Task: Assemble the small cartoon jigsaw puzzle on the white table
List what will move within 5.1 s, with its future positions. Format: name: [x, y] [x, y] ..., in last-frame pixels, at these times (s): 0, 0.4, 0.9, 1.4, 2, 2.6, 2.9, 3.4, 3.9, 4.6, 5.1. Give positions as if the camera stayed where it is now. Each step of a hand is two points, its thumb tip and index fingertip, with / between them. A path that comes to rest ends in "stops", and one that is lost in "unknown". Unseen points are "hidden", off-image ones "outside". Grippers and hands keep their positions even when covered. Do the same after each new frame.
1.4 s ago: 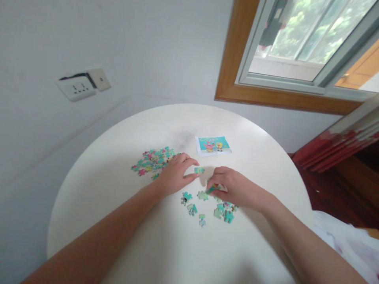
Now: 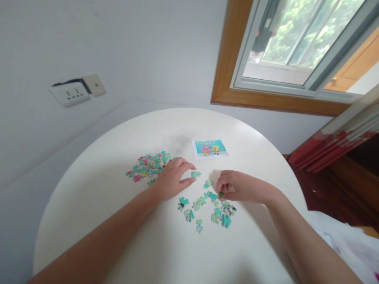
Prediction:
teal puzzle piece: hidden hidden hidden hidden hidden hidden [217, 199] [226, 190] hidden hidden [232, 191]
right hand: [224, 199]/[219, 197] [224, 183]/[216, 182] [221, 188]/[215, 186] [223, 180]/[215, 182] [219, 187]/[213, 189] [219, 198]/[214, 198] [220, 199]/[215, 199] [233, 192]/[228, 192] [236, 209]/[228, 209] [232, 216]/[226, 213] [226, 198]/[217, 195]

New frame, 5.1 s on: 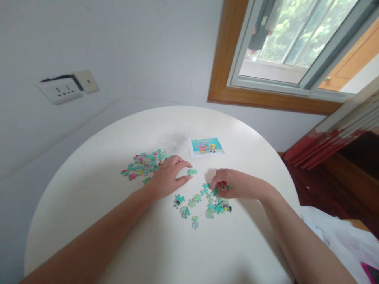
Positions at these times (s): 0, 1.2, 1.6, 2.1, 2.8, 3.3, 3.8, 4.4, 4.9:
green and grey patterned puzzle piece: [184, 212] [184, 212] [184, 212] [183, 213] [178, 220] stops
right hand: [221, 194]/[213, 192] [208, 197]/[198, 199] [200, 204]/[191, 205] [189, 219]/[186, 211] [183, 226]/[180, 215] [187, 205]/[185, 200] [188, 200]/[187, 199] [213, 187]/[207, 192] [232, 198]/[222, 200]

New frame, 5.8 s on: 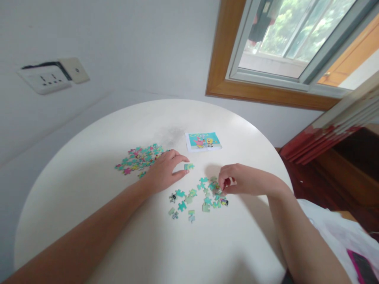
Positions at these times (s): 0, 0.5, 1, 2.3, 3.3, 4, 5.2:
yellow and green puzzle piece: [223, 200] [223, 200] [223, 199] [228, 191] [230, 195] stops
right hand: [226, 193]/[223, 194] [230, 182]/[225, 185] [226, 196]/[220, 201] [230, 191]/[228, 190] [228, 187]/[221, 190] [219, 183]/[212, 187] [224, 190]/[218, 192]

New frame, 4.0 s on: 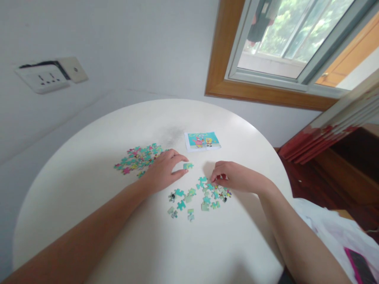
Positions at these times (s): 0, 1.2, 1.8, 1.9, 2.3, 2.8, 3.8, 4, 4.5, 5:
pale green puzzle piece: [192, 192] [192, 192] [192, 192] [192, 192] [193, 193] [194, 192] [194, 166] [195, 172] [196, 196] [196, 196]
right hand: [218, 182]/[211, 187] [222, 189]/[217, 191] [218, 176]/[209, 179] [211, 182]/[202, 184] [200, 193]/[194, 193] [201, 189]/[196, 189] [199, 165]/[199, 167] [200, 172]/[200, 173] [200, 188]/[195, 191] [208, 192]/[199, 198]

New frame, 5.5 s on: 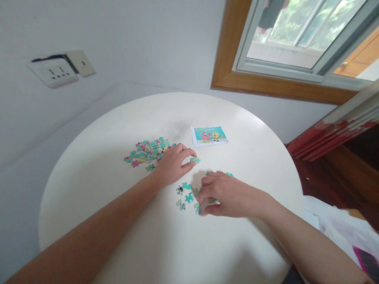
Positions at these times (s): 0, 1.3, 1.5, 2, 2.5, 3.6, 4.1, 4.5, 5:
green and lilac edge puzzle piece: [198, 208] [223, 167] [235, 166] hidden hidden hidden [236, 167] stops
right hand: [204, 213]/[203, 211] [228, 170]/[222, 170] [238, 165]/[232, 166] [236, 167]/[229, 170] [231, 188]/[225, 184] [216, 192]/[214, 188] [205, 195]/[205, 190] [206, 194]/[205, 188] [208, 195]/[205, 190]

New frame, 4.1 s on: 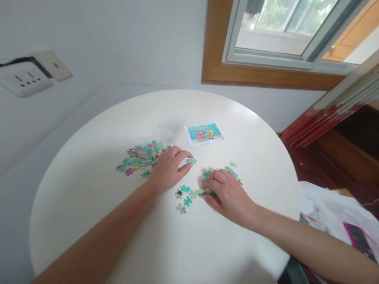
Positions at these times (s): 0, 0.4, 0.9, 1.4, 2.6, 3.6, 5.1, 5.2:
pale green puzzle piece: [201, 192] [202, 190] [203, 193] [208, 162] [209, 159] [212, 159] [207, 158] [206, 158]
right hand: [204, 196]/[204, 191] [205, 195]/[204, 188] [208, 195]/[204, 191] [212, 164]/[208, 165] [214, 156]/[207, 157] [217, 157]/[212, 158] [211, 158]/[208, 155] [214, 154]/[210, 152]

